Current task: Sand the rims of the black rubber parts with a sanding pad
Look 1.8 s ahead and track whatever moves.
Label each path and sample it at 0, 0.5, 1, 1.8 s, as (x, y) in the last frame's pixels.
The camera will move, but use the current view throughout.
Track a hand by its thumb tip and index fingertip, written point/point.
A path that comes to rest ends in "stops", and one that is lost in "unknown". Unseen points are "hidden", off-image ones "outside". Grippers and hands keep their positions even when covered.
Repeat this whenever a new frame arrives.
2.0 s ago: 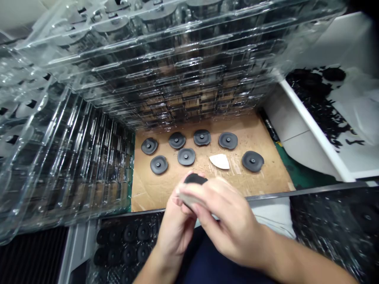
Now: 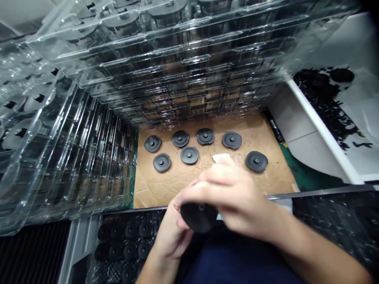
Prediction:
black rubber disc: (192, 201) (183, 194) (180, 196) (194, 235)
cream wedge-shaped sanding pad: (206, 186) (204, 185) (184, 219) (177, 212)
right hand: (201, 200)/(179, 208) (203, 179)/(195, 178) (183, 210)/(167, 205) (181, 225)/(166, 236)

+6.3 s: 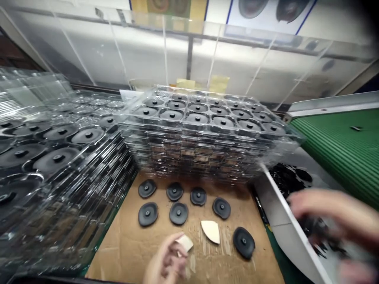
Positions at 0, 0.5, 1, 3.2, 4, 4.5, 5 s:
black rubber disc: hidden hidden (141, 262) (203, 253) (189, 255) (190, 266) outside
cream wedge-shaped sanding pad: (184, 243) (187, 247) (187, 247) (225, 264) (219, 273) (212, 282) (201, 272)

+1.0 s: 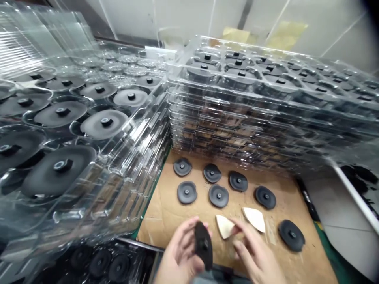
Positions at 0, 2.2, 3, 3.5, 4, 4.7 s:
black rubber disc: (204, 245) (293, 255) (274, 255) (292, 275) outside outside
cream wedge-shaped sanding pad: (224, 226) (274, 252) (286, 268) outside (287, 274) (269, 257)
left hand: (201, 267)/(198, 223) (276, 251)/(283, 229) (281, 270)/(265, 233) outside/(266, 231) outside/(289, 258) outside/(277, 248)
right hand: (232, 241)/(224, 221) (281, 252)/(266, 242) unknown

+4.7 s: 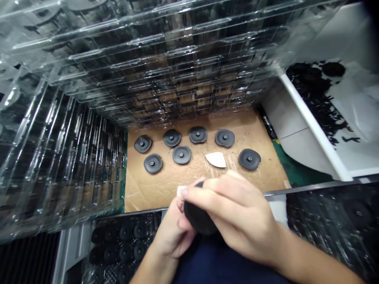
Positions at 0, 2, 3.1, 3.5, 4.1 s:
black rubber disc: (200, 213) hidden hidden hidden (185, 202)
cream wedge-shaped sanding pad: (182, 192) (187, 244) (174, 248) (184, 203) (190, 172)
right hand: (217, 203)/(193, 195) (197, 238)/(184, 252) (191, 241)/(174, 243) (187, 216)/(171, 220) (197, 174)/(183, 176)

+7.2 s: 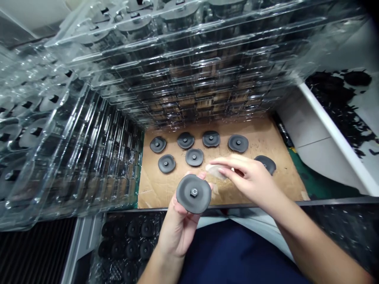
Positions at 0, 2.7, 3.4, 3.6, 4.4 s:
black rubber disc: (194, 194) (200, 208) (189, 194) (191, 216) (203, 225)
cream wedge-shaped sanding pad: (217, 171) hidden (178, 211) (178, 194) hidden
left hand: (180, 202)/(191, 177) (192, 225)/(200, 185) (189, 209)/(187, 180) (192, 212)/(190, 186) (192, 203)/(219, 204)
right hand: (218, 171)/(207, 169) (200, 185)/(181, 190) (193, 227)/(172, 213) (190, 209)/(173, 197) (198, 207)/(184, 214)

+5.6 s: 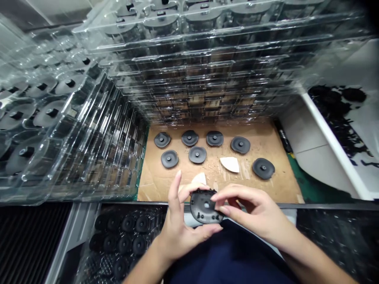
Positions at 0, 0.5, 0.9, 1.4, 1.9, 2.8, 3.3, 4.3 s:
black rubber disc: (207, 206) (220, 226) (224, 206) (222, 207) (221, 206) (220, 210) (225, 222) (248, 216)
left hand: (213, 223)/(178, 172) (233, 255)/(200, 175) (231, 231)/(205, 178) (226, 223)/(218, 193) (223, 221)/(221, 198) (230, 234)/(207, 176) (238, 262)/(222, 181) (251, 247)/(241, 185)
right hand: (220, 209)/(212, 202) (231, 238)/(226, 234) (244, 217)/(237, 211) (243, 214)/(240, 219) (240, 211)/(238, 215) (236, 218)/(234, 219) (237, 235)/(242, 240) (268, 236)/(268, 235)

